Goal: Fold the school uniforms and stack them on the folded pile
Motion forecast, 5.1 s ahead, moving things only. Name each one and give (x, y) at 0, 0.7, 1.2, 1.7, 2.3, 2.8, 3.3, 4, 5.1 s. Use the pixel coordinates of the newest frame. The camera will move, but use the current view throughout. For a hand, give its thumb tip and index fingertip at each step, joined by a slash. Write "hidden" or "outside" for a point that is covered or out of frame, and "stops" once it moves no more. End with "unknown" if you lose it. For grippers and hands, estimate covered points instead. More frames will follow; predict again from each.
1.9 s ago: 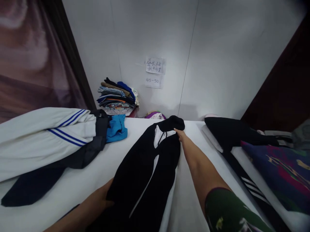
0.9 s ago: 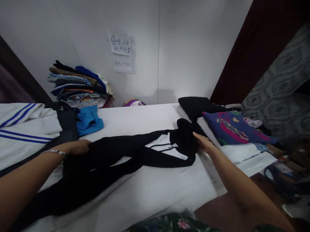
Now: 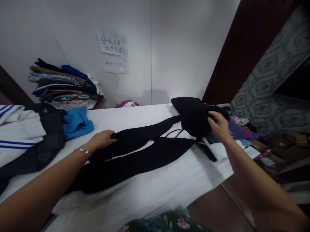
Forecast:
black and white hooded school jacket: (150, 144) (153, 145) (147, 148) (137, 151) (138, 152) (145, 150) (145, 152) (153, 149) (155, 151)
left hand: (115, 140)/(115, 135) (109, 156)/(112, 155) (105, 161)/(104, 152) (94, 142)/(91, 146) (99, 143)/(94, 142) (123, 151)/(127, 150) (119, 163)/(120, 155) (85, 173)/(84, 167) (67, 187)/(67, 176)
right hand: (209, 118)/(208, 112) (176, 122)/(171, 121) (184, 127)/(180, 127) (176, 123)/(181, 126) (174, 121)/(173, 119) (155, 140)/(152, 139) (164, 146)/(161, 139) (135, 155)/(133, 142) (140, 160)/(138, 150)

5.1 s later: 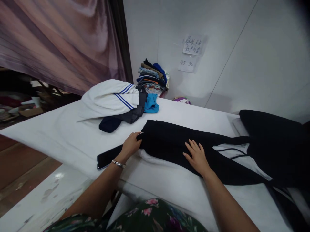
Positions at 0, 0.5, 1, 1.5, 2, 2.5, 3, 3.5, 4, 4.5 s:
black and white hooded school jacket: (201, 153) (202, 152) (194, 148) (181, 144) (169, 140) (167, 141) (166, 140) stops
left hand: (140, 139)/(141, 133) (151, 127)/(146, 128) (147, 121)/(143, 119) unknown
right hand: (184, 153)/(185, 143) (184, 153)/(184, 143) (179, 152)/(180, 141) (173, 154)/(174, 143) (187, 157)/(188, 145) (221, 163)/(217, 158) (225, 156)/(221, 157) (224, 157)/(220, 157) (224, 156)/(220, 157) (222, 152)/(221, 156)

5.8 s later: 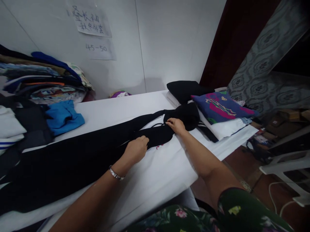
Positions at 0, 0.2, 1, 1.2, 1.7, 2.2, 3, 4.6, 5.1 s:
black and white hooded school jacket: (114, 153) (113, 153) (114, 150) (118, 150) (119, 149) (119, 149) (114, 152) (102, 156) (97, 158)
left hand: (145, 145)/(147, 146) (142, 148)/(148, 148) (140, 140)/(137, 134) (140, 140)/(138, 137) (140, 138)/(135, 140) (136, 138)/(132, 130) (134, 137)/(131, 129) unknown
right hand: (166, 122)/(166, 122) (166, 123)/(166, 122) (156, 132)/(153, 126) (160, 121)/(155, 116) (162, 119)/(158, 119) (160, 122)/(158, 121) (191, 110)/(190, 108) (130, 141)/(129, 123) (131, 132)/(131, 121)

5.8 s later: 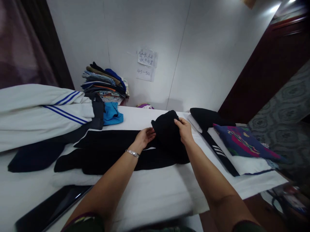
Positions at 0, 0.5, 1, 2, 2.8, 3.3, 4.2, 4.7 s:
black and white hooded school jacket: (136, 151) (136, 151) (131, 152) (131, 151) (132, 150) (132, 150) (132, 150) (167, 154)
left hand: (150, 128)/(152, 128) (156, 134)/(156, 134) (147, 133)/(149, 134) (145, 131)/(143, 130) (156, 140)/(151, 135) (156, 140)/(151, 134) (172, 161)/(172, 145) (126, 141)/(120, 139)
right hand: (174, 120)/(174, 121) (157, 129)/(155, 125) (151, 146)/(145, 139) (166, 147)/(167, 140) (179, 131)/(180, 129) (181, 143)/(180, 144) (189, 142)/(189, 133) (169, 151)/(169, 142)

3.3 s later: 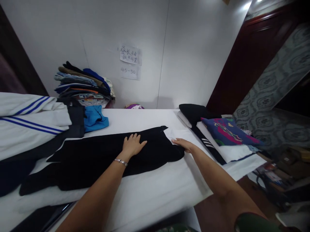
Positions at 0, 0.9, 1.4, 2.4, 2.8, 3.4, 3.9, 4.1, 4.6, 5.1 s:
black and white hooded school jacket: (121, 155) (121, 155) (158, 154) (159, 155) (159, 155) (147, 155) (147, 155) (147, 155) (152, 155) (154, 155)
left hand: (145, 141)/(140, 136) (163, 160)/(163, 144) (111, 147)/(105, 146) (101, 156)/(94, 160) (94, 168)/(93, 167) (133, 160)/(130, 149) (132, 161)/(130, 150) (127, 154)/(124, 147) (110, 150)/(96, 148) (105, 147)/(105, 154)
right hand: (171, 141)/(170, 142) (179, 139)/(178, 130) (160, 151)/(159, 141) (162, 151)/(161, 139) (158, 158)/(154, 151) (157, 160)/(152, 149) (156, 152)/(155, 141) (156, 150)/(156, 140) (154, 154)/(152, 144) (153, 154)/(151, 145)

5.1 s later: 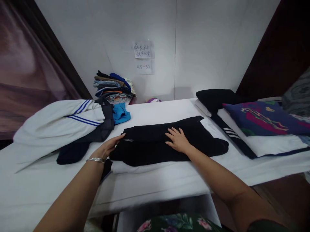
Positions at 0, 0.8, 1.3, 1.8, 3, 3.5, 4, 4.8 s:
black and white hooded school jacket: (167, 143) (165, 141) (163, 143) (158, 144) (163, 133) (191, 130) (192, 130) (163, 143)
left hand: (126, 135)/(127, 141) (130, 134)/(126, 127) (130, 141)/(128, 136) (129, 140)/(127, 137) (136, 118)/(134, 109) (190, 105)/(192, 100) (188, 104)/(190, 98) (130, 138)/(127, 134)
right hand: (166, 142)/(165, 134) (165, 144)/(164, 136) (165, 145)/(163, 136) (173, 129)/(173, 120) (169, 139)/(169, 131) (174, 138)/(172, 132) (174, 139)/(173, 132) (170, 140)/(168, 130)

